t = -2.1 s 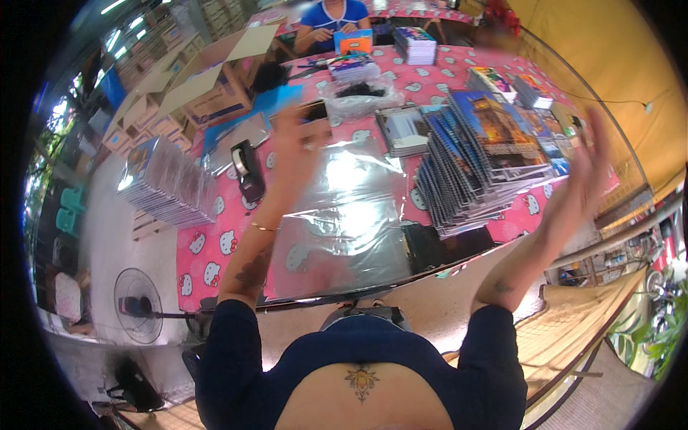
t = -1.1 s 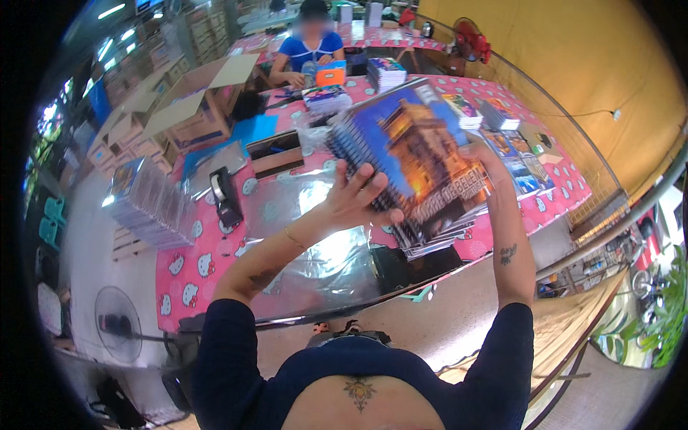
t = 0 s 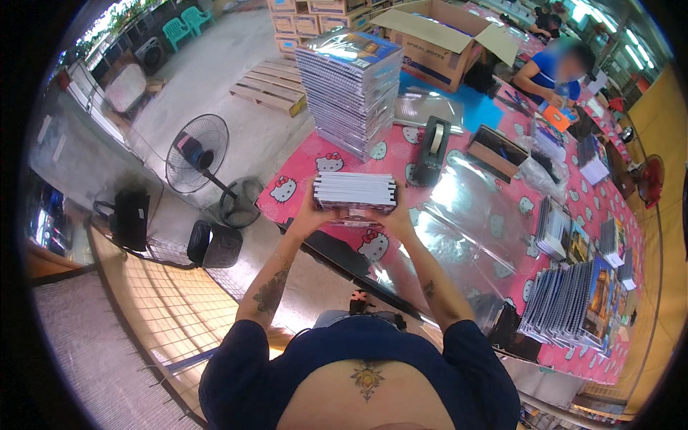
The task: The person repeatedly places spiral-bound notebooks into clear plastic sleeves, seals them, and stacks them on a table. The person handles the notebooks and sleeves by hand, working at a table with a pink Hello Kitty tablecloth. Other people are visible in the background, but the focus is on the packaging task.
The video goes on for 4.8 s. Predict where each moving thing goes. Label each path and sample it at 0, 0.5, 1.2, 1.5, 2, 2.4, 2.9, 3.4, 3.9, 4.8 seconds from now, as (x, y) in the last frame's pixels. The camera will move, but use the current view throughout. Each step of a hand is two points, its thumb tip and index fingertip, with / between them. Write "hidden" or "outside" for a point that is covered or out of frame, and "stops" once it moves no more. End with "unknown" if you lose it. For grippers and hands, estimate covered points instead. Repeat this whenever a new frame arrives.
bundle of spiral notebooks: (355, 197) (357, 190) (441, 237) (473, 259) stops
left hand: (342, 212)/(330, 178) (377, 215)/(370, 160) (428, 225)/(419, 217) (466, 246)/(446, 237) (419, 262)/(417, 248) (405, 280)/(409, 275) (414, 256)/(418, 251) (451, 219)/(446, 220) (448, 220)/(445, 223) (496, 219)/(495, 218)
right hand: (362, 211)/(388, 174) (366, 212)/(380, 179) (463, 262)/(456, 256) (487, 283)/(478, 281) (446, 316)/(453, 309) (443, 321)/(445, 316) (460, 312)/(466, 309) (502, 298)/(497, 297) (496, 287)/(492, 286) (439, 272)/(459, 260)

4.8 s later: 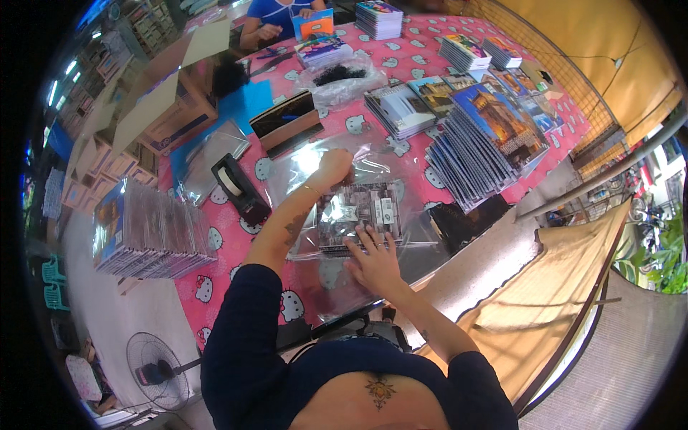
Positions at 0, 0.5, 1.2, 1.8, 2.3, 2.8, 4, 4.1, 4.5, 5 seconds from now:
left hand: (346, 162)/(344, 161) (343, 155)/(342, 152) (350, 164)/(352, 153) (356, 225)/(358, 216) (357, 228)/(359, 213) (331, 240)/(326, 223) (360, 225)/(337, 234) (359, 225)/(336, 235) (373, 251)/(366, 233) (250, 206)/(242, 198)
right hand: (349, 263)/(349, 237) (349, 262)/(348, 237) (350, 262)/(348, 235) (346, 260)/(346, 232) (413, 191)/(417, 174) (375, 247)/(369, 219) (369, 251)/(366, 224) (369, 250)/(367, 223) (360, 179)/(363, 180) (375, 193)/(365, 173)

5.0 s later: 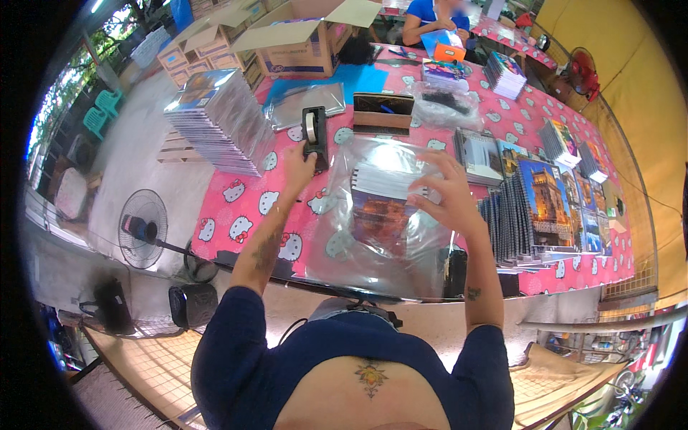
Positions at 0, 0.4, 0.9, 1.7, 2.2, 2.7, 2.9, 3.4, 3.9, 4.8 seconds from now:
bundle of spiral notebooks: (383, 206) (365, 194) (365, 194) (376, 204) (388, 194) (389, 195) (386, 199) (383, 201) (386, 194) (387, 193)
clear plastic wrapping sheet: (383, 202) (367, 192) (367, 192) (379, 196) (388, 189) (389, 190) (386, 193) (383, 199) (387, 192) (387, 191)
left hand: (314, 155)/(311, 146) (307, 152)/(307, 150) (329, 159)/(335, 154) (399, 169)/(400, 165) (391, 190)/(402, 165) (391, 137)/(387, 130) (390, 141)/(387, 133) (367, 192)/(381, 166) (380, 174)/(387, 146) (310, 162)/(310, 164)
right hand: (412, 195)/(415, 176) (352, 187)/(355, 161) (352, 183)/(363, 156) (399, 213)/(396, 191) (416, 159)/(420, 146) (403, 158)/(401, 144) (397, 157)/(393, 142) (408, 199)/(400, 176) (404, 183)/(409, 165) (405, 169)/(405, 160)

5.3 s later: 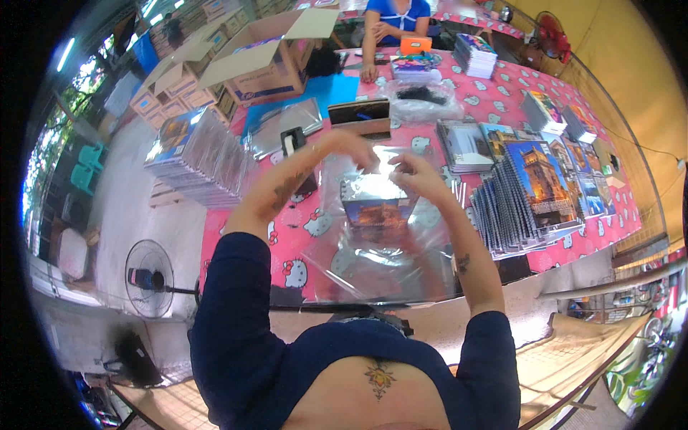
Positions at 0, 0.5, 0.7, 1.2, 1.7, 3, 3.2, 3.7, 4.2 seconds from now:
bundle of spiral notebooks: (378, 201) (385, 202) (395, 195) (391, 218) (383, 222) (385, 224) (392, 222) stops
clear plastic wrapping sheet: (378, 199) (385, 202) (395, 195) (391, 212) (383, 216) (385, 216) (392, 215) (387, 215) (386, 213)
left hand: (372, 177)/(369, 178) (389, 206)/(386, 170) (401, 198)/(387, 168) (364, 204)/(362, 186) (302, 164)/(305, 164) (348, 183)/(357, 182) (375, 183)/(384, 182) (409, 200)/(411, 154) (368, 186)/(373, 177)
right hand: (391, 177)/(390, 165) (428, 187)/(424, 181) (381, 240)/(358, 241) (416, 214)/(417, 190) (369, 220)/(372, 191) (402, 230)/(411, 197) (419, 235)/(432, 197) (400, 240)/(391, 217) (395, 183)/(397, 159)

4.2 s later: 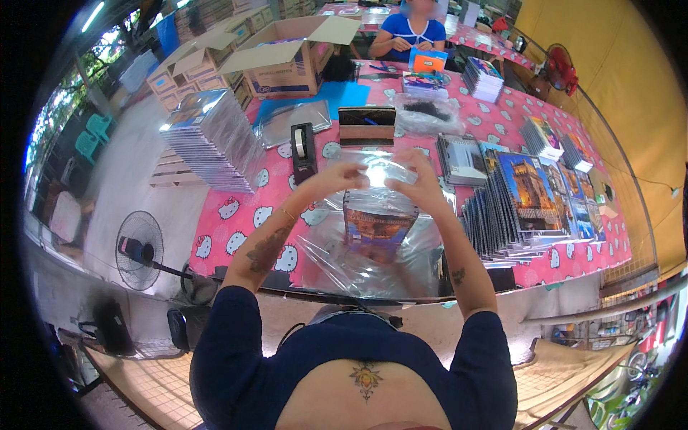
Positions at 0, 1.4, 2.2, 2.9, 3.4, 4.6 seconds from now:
bundle of spiral notebooks: (380, 213) (380, 218) (383, 216) (385, 208) (182, 89) (202, 98)
clear plastic wrapping sheet: (380, 207) (380, 214) (383, 213) (385, 208) (182, 89) (202, 98)
left hand: (365, 179)/(371, 173) (317, 156)/(311, 156) (385, 180)/(382, 171) (360, 222)/(353, 197) (159, 94)/(158, 103) (181, 97)/(174, 124)
right hand: (391, 179)/(394, 158) (397, 194)/(398, 182) (399, 192)/(402, 181) (399, 215)/(412, 197) (404, 210)/(408, 193) (397, 234)/(397, 221)

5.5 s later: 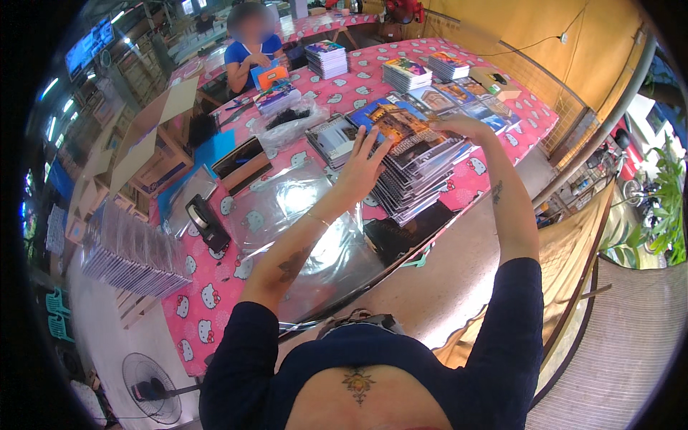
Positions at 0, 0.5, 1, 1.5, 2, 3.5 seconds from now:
bundle of spiral notebooks: (403, 131) (382, 121) (247, 212) (189, 307) (194, 300) (307, 240)
left hand: (381, 167)/(393, 138) (353, 162)/(361, 134) (245, 251)/(216, 226) (201, 329)/(192, 318) (202, 316)/(183, 304) (292, 237)/(281, 246)
right hand: (432, 126)/(440, 135) (409, 100)/(407, 99) (276, 153)/(250, 156) (200, 312)/(191, 276) (203, 303)/(192, 272) (336, 236)/(341, 238)

